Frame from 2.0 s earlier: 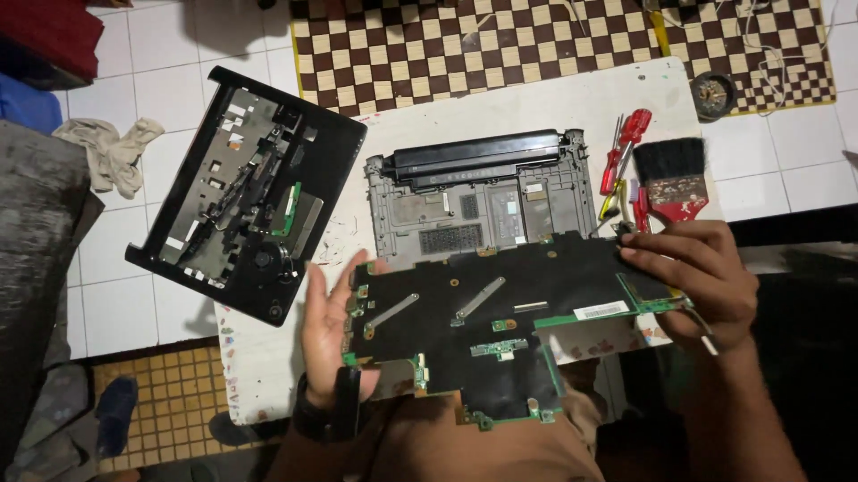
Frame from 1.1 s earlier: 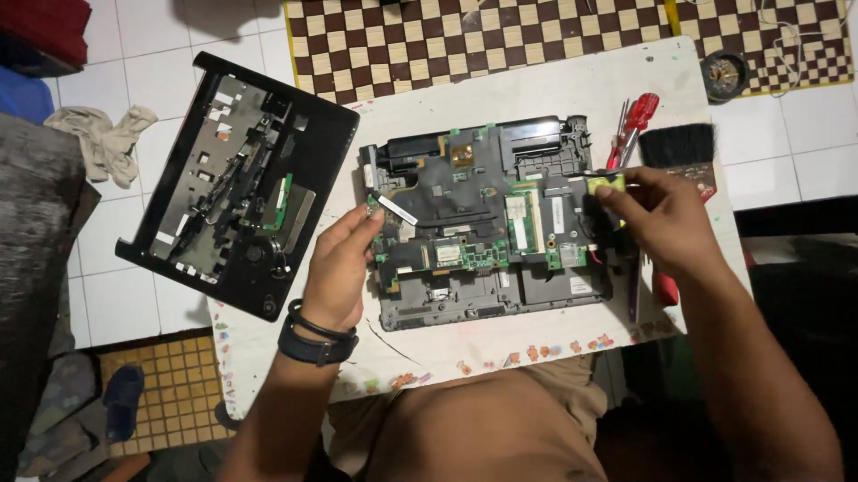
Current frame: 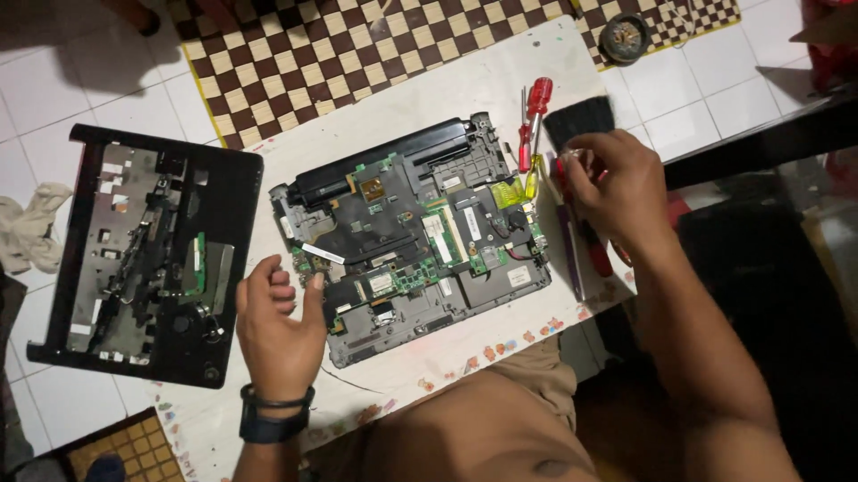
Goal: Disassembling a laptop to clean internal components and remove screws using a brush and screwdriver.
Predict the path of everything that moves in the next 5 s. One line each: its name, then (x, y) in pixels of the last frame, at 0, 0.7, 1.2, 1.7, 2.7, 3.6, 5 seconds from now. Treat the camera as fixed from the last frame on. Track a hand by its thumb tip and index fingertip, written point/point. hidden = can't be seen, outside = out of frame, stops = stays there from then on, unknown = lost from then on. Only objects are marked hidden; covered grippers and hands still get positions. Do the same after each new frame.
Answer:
translucent red-handled screwdriver: (539, 102) (534, 103) (541, 102) (573, 91) (529, 111) stops
red and black screwdriver: (597, 254) (597, 254) (597, 254) (597, 254) (597, 254) (484, 223) (432, 241)
left hand: (316, 282)/(277, 261) (321, 307)/(289, 283) (316, 310)/(286, 289) (322, 308)/(294, 288) (320, 306)/(295, 287) (353, 292)/(337, 242) (344, 237)/(355, 228)
right hand: (567, 160)/(567, 145) (547, 86)/(562, 94) (540, 73)/(555, 84) (575, 61)/(593, 89) (587, 225)/(612, 227) (460, 237)/(471, 225) (425, 239)/(428, 226)

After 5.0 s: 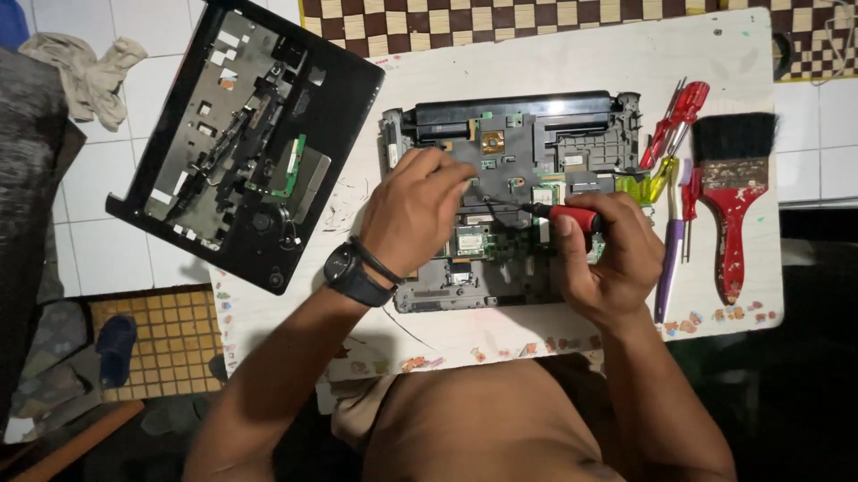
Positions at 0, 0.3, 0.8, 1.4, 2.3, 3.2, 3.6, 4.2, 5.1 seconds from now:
red and black screwdriver: (563, 216) (558, 213) (557, 213) (523, 197) hidden hidden (491, 183) (499, 180) (501, 176)
left hand: (463, 183)/(473, 178) (457, 179)/(466, 175) (452, 179)/(459, 177) (481, 201)/(503, 188) (487, 188)/(492, 196) (498, 198)/(506, 193) (498, 203)/(500, 187) (502, 200)/(491, 190) (512, 205)/(497, 178)
right hand: (562, 212)/(567, 199) (555, 211)/(559, 198) (552, 214)/(555, 196) (520, 203)/(512, 175) (497, 202)/(489, 185) (499, 206)/(479, 189) (498, 203)/(479, 178) (481, 202)/(505, 158) (496, 191)/(506, 175)

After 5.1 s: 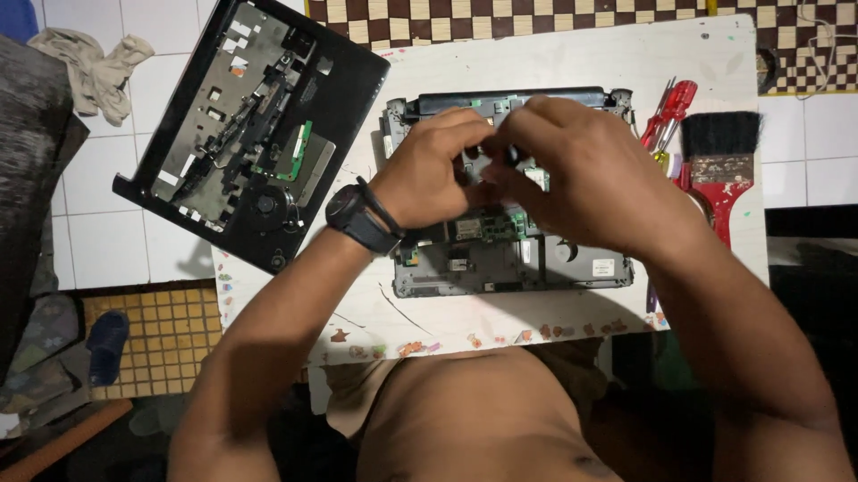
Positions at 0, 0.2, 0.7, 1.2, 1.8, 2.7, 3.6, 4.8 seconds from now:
red and black screwdriver: (501, 158) (502, 162) (503, 157) (501, 157) (504, 157) (510, 148) (560, 179) (567, 211)
left hand: (512, 187)/(498, 160) (495, 177)/(493, 170) (503, 175)/(487, 162) (495, 174)/(500, 163) (503, 169)/(497, 164) (507, 164)/(499, 155) (481, 208)/(478, 197) (350, 285)/(334, 286)
right hand: (497, 169)/(507, 152) (493, 183)/(505, 133) (487, 174)/(508, 151) (504, 166)/(494, 148) (503, 179)/(498, 140) (500, 145)/(514, 140) (572, 156)/(593, 156) (587, 192)/(599, 196)

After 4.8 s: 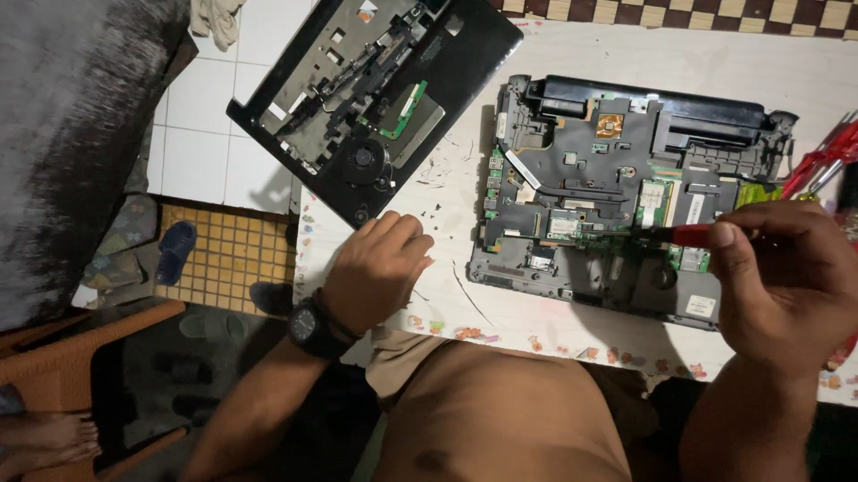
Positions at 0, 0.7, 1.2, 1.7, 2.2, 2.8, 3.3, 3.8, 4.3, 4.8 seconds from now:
red and black screwdriver: (689, 236) (748, 184) (698, 159) (687, 156) (683, 154) (680, 154) (676, 154) stops
left hand: (427, 256)/(415, 254) (559, 219)/(565, 191) (634, 170)/(652, 168) (637, 169)/(639, 167) (635, 167)/(639, 166) (631, 169)/(620, 170) (630, 171)/(620, 169) (629, 164)/(630, 172) (645, 165)/(633, 170) (659, 177)/(653, 164)
right hand: (723, 220)/(736, 228) (784, 160)/(799, 178) (720, 137)/(745, 145) (707, 135)/(736, 139) (699, 138)/(730, 140) (702, 136)/(731, 140) (680, 151)/(695, 138) (652, 164)/(711, 171) (669, 153)/(718, 172) (670, 178)/(676, 142)

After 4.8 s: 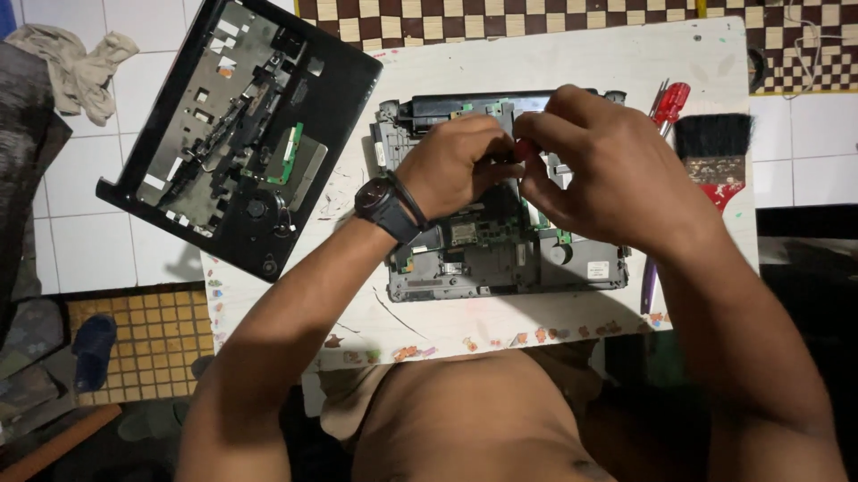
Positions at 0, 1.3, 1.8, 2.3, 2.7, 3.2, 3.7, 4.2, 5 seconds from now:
red and black screwdriver: (524, 149) (532, 140) (533, 144) (535, 146) (538, 151) (534, 152) (554, 155) (560, 150) (571, 147)
left hand: (523, 169)/(516, 159) (518, 169)/(536, 134) (516, 160)/(514, 155) (521, 163)/(521, 145) (538, 170)/(516, 148) (519, 166)/(510, 154) (476, 190)/(478, 164) (492, 176)/(504, 162) (495, 155)/(490, 156)
right hand: (524, 170)/(519, 138) (535, 146)/(532, 136) (547, 162)/(526, 126) (527, 159)/(530, 106) (516, 161)/(531, 111) (517, 164)/(535, 131) (532, 165)/(544, 143) (546, 157)/(557, 141) (552, 157)/(567, 138)

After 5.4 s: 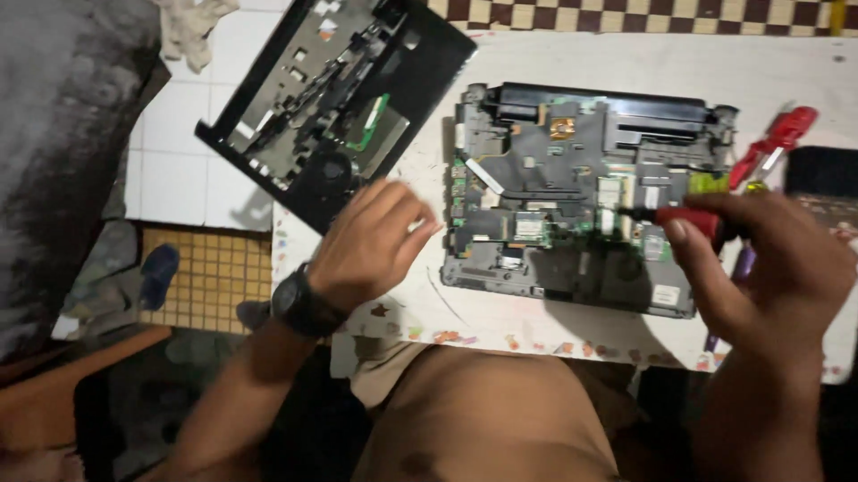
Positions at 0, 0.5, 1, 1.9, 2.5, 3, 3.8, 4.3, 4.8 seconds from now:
red and black screwdriver: (681, 221) (647, 244) (661, 246) (679, 232) (657, 213) (651, 213) (623, 208) hidden hidden
left hand: (440, 222)/(424, 226) (407, 252)/(395, 259) (392, 249)/(394, 250) (585, 219)/(605, 205) (600, 212)/(612, 211) (586, 207)/(606, 208) (546, 209)/(576, 216) (600, 212)/(589, 214) (572, 215)/(596, 214)
right hand: (670, 213)/(688, 202) (636, 241)/(651, 230) (658, 242)/(676, 228) (674, 220)/(688, 220) (652, 207)/(670, 206) (645, 205)/(661, 202) (622, 206)/(643, 192) (627, 217)/(621, 185) (632, 219)/(642, 208)

